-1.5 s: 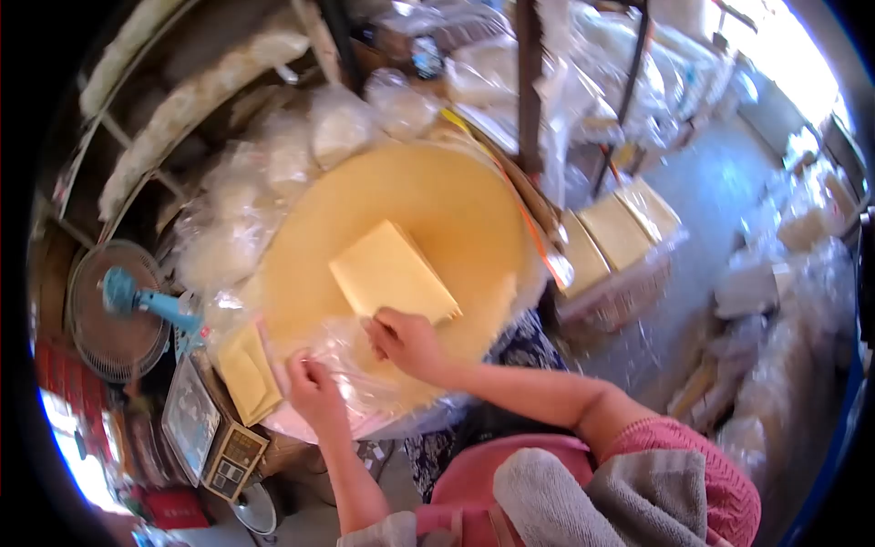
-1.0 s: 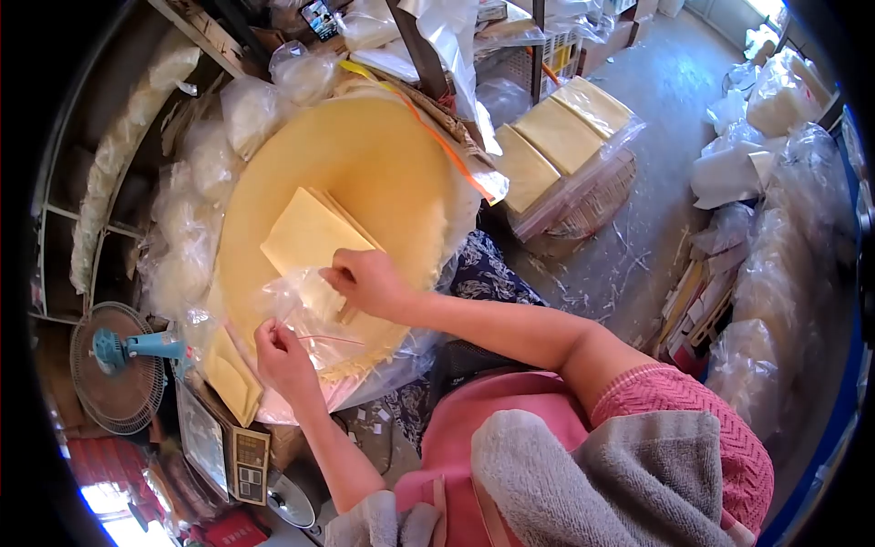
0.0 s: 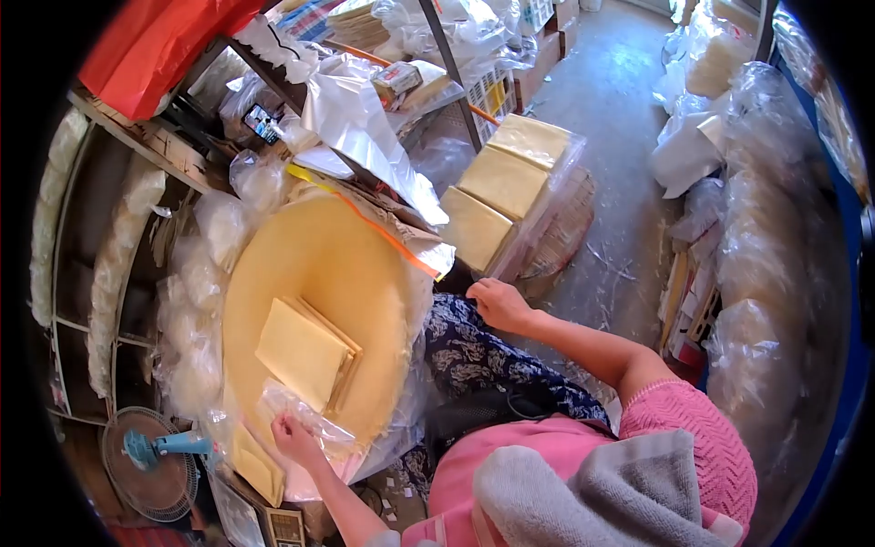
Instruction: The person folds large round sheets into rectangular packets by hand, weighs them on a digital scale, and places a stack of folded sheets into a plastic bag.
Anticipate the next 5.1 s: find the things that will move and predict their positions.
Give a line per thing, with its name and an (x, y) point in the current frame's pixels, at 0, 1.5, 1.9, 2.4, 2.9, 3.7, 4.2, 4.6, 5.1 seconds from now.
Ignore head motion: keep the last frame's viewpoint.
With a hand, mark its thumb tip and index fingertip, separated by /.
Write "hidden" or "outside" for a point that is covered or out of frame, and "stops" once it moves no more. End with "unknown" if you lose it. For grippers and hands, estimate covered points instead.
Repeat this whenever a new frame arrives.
clear plastic bag: (304, 417) (292, 415) (293, 415) (297, 417) (275, 430) (251, 406) (259, 416) (248, 444) (240, 429)
left hand: (289, 416)/(292, 413) (310, 399)/(300, 402) (310, 399)/(300, 400) (311, 397)/(301, 398) (259, 430)/(259, 428) (284, 422)/(268, 414) (350, 445)/(334, 436) (247, 450)/(246, 451) (253, 429)/(247, 427)
right hand: (479, 301)/(472, 297) (458, 255)/(457, 254) (464, 255)/(457, 251) (456, 240)/(453, 228) (457, 199)/(453, 183) (257, 412)/(230, 381) (235, 428)/(217, 372) (267, 417)/(261, 415) (290, 341)/(309, 330)

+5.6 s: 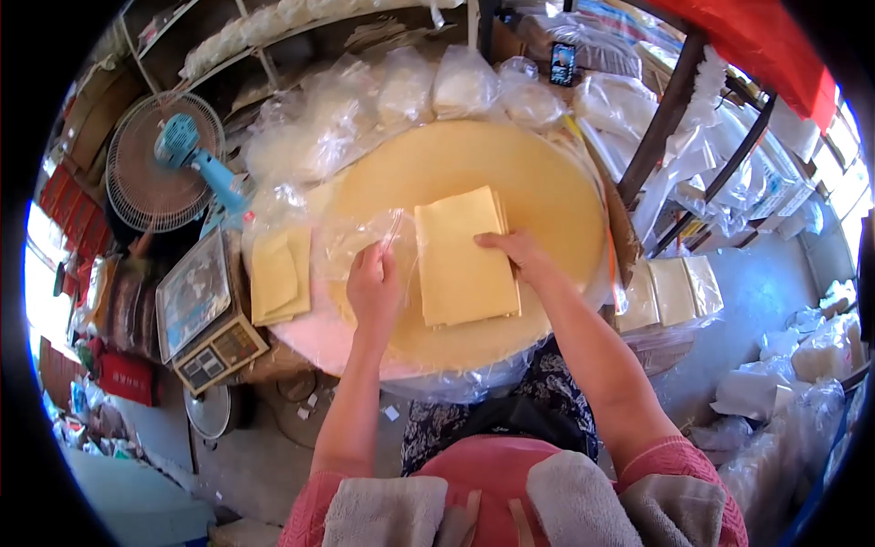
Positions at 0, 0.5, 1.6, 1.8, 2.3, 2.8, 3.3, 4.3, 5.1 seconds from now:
stack of folded yellow sheets: (465, 257) (480, 262) (519, 324) (507, 324) (509, 323) (503, 315) (493, 287) (490, 243) (498, 248)
clear plastic bag: (366, 243) (371, 245) (443, 231) (433, 230) (441, 231) (473, 216) (471, 181) (496, 195) (511, 215)
left hand: (386, 256)/(382, 247) (389, 251)/(385, 243) (486, 260)/(487, 250) (472, 253)/(478, 251) (483, 277)/(488, 266) (480, 302)/(480, 284) (474, 287)/(465, 260) (476, 291)/(472, 262) (483, 292)/(472, 265)
right hand: (478, 241)/(479, 244) (502, 243)/(491, 243) (526, 306)/(525, 282) (512, 299)/(510, 264) (500, 288)/(498, 264) (508, 287)/(512, 264) (511, 267)/(516, 234) (511, 280)/(516, 249) (524, 272)/(539, 218)

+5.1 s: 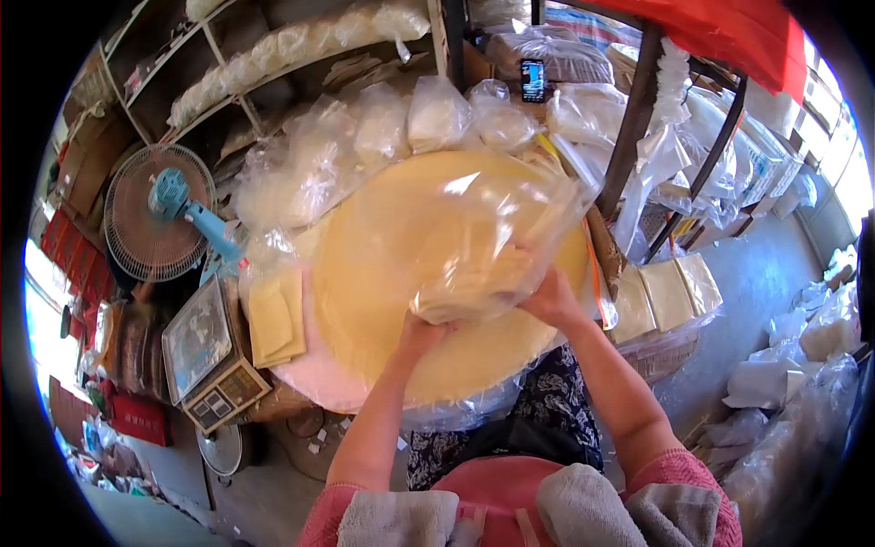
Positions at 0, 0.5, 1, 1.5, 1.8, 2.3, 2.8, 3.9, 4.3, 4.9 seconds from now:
stack of folded yellow sheets: (472, 280) (468, 269) (473, 289) (472, 288) (468, 285) (461, 258) (459, 255) (444, 272) (443, 281) (445, 282)
clear plastic bag: (481, 246) (464, 248) (473, 282) (472, 285) (468, 284) (462, 263) (463, 265) (444, 269) (443, 277) (445, 282)
left hand: (464, 323)/(452, 298) (453, 312)/(438, 286) (458, 321)/(439, 286) (469, 317)/(448, 291) (469, 320)/(462, 304) (446, 304)/(426, 293) (432, 324)/(422, 297) (415, 288)/(420, 236) (379, 298)/(371, 285) (435, 305)/(406, 273)
right hand: (494, 303)/(506, 248) (493, 301)/(495, 267) (500, 312)/(500, 267) (515, 306)/(487, 268) (496, 312)/(486, 280) (493, 286)/(507, 268) (519, 281)/(523, 282) (523, 232)/(508, 242) (528, 233)/(522, 237) (545, 233)/(540, 201)

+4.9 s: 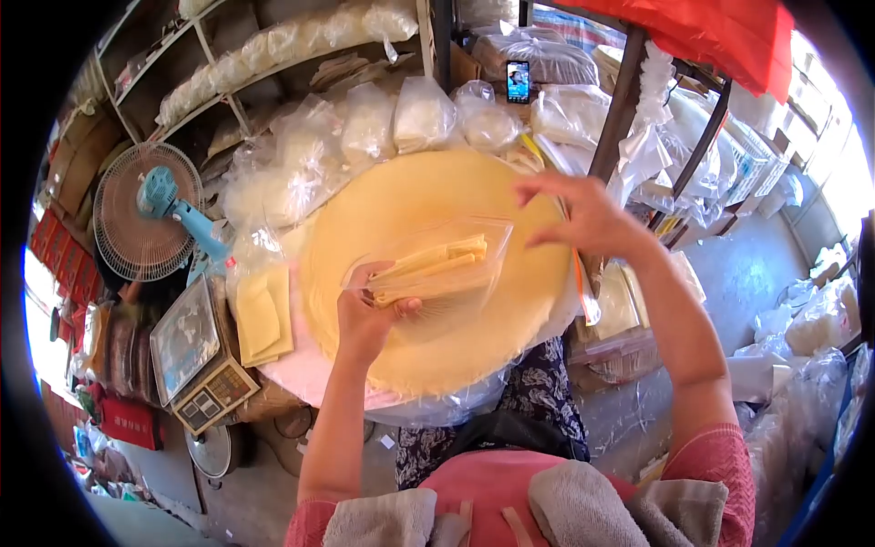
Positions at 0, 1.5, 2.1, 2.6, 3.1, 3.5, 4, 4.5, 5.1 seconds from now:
stack of folded yellow sheets: (431, 278) (438, 289) (436, 291) (437, 292) (435, 295) (435, 296) (436, 299) (434, 289) (429, 309)
clear plastic bag: (431, 278) (438, 289) (436, 291) (437, 292) (435, 295) (435, 296) (436, 299) (434, 286) (446, 306)
left hand: (421, 300)/(392, 269) (421, 306)/(398, 278) (423, 307)/(400, 280) (426, 308)/(402, 281) (427, 308)/(404, 281) (426, 309)/(404, 281) (426, 312)/(406, 285) (405, 294)/(385, 253) (469, 314)/(454, 277)
right hand: (527, 229)/(522, 199) (488, 258)/(493, 246) (475, 261)/(486, 254) (461, 271)/(469, 261) (449, 275)/(456, 266) (438, 281)/(446, 271) (424, 291)/(432, 280) (396, 259)/(409, 254) (485, 266)/(489, 275)

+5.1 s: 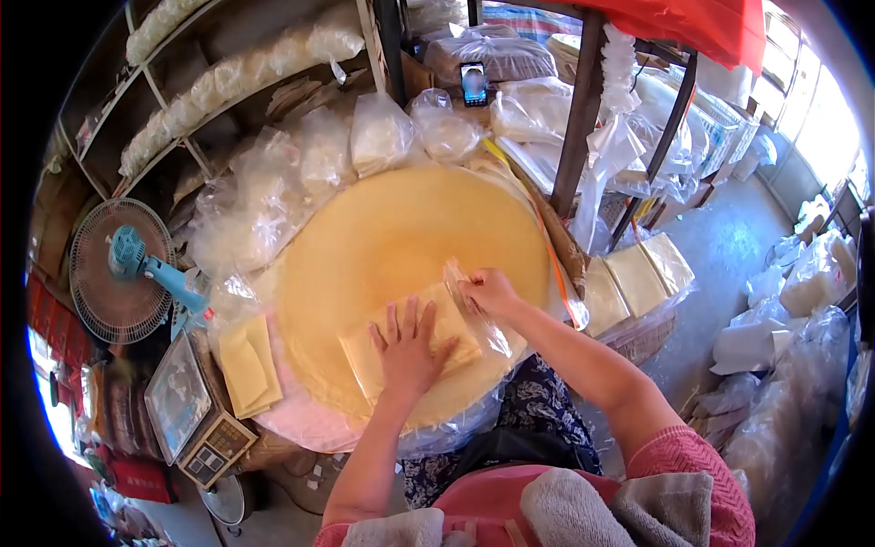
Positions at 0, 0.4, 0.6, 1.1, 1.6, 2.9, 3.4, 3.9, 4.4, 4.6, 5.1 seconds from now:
stack of folded yellow sheets: (410, 342) (409, 341) (408, 340) (409, 342) (406, 340) (394, 331) (412, 388) (592, 334) (615, 285) (605, 290) (605, 289)
clear plastic bag: (427, 336) (426, 334) (425, 333) (424, 337) (420, 335) (403, 325) (416, 393) (591, 337) (615, 285) (605, 290) (605, 289)
right hand: (462, 287)/(466, 296) (464, 278)/(468, 287) (459, 278)/(463, 286) (454, 271)/(459, 280) (446, 265)/(453, 275) (409, 233)/(412, 237) (447, 471)/(432, 472) (620, 374)/(594, 364) (628, 308)/(626, 303) (610, 304)/(611, 309) (617, 307)/(618, 320)

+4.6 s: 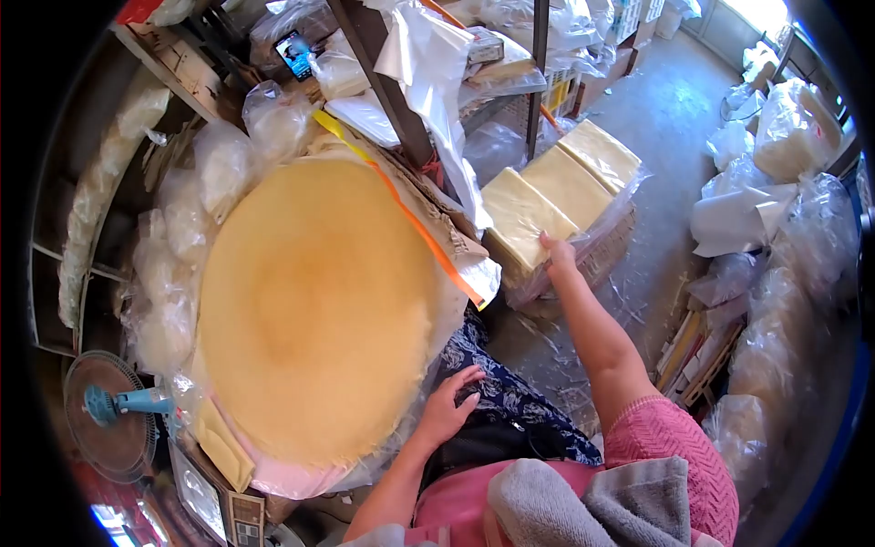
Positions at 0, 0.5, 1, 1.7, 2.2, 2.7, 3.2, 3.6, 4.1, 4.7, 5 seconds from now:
left hand: (476, 398)/(475, 367) (466, 403)/(465, 377) (431, 430)/(445, 429) (428, 443)/(444, 441) (433, 445)/(447, 444) (425, 453)/(421, 426) (429, 450)/(419, 426) (378, 476)/(376, 457) (409, 472)/(409, 452) (413, 471)/(413, 453) (389, 462)/(389, 444)
right hand: (540, 231)/(545, 234) (545, 237)/(556, 248) (433, 437)/(429, 428) (435, 436)/(433, 446) (438, 440)/(436, 445) (422, 453)/(426, 431) (425, 454)/(422, 436) (250, 527)/(181, 477) unknown

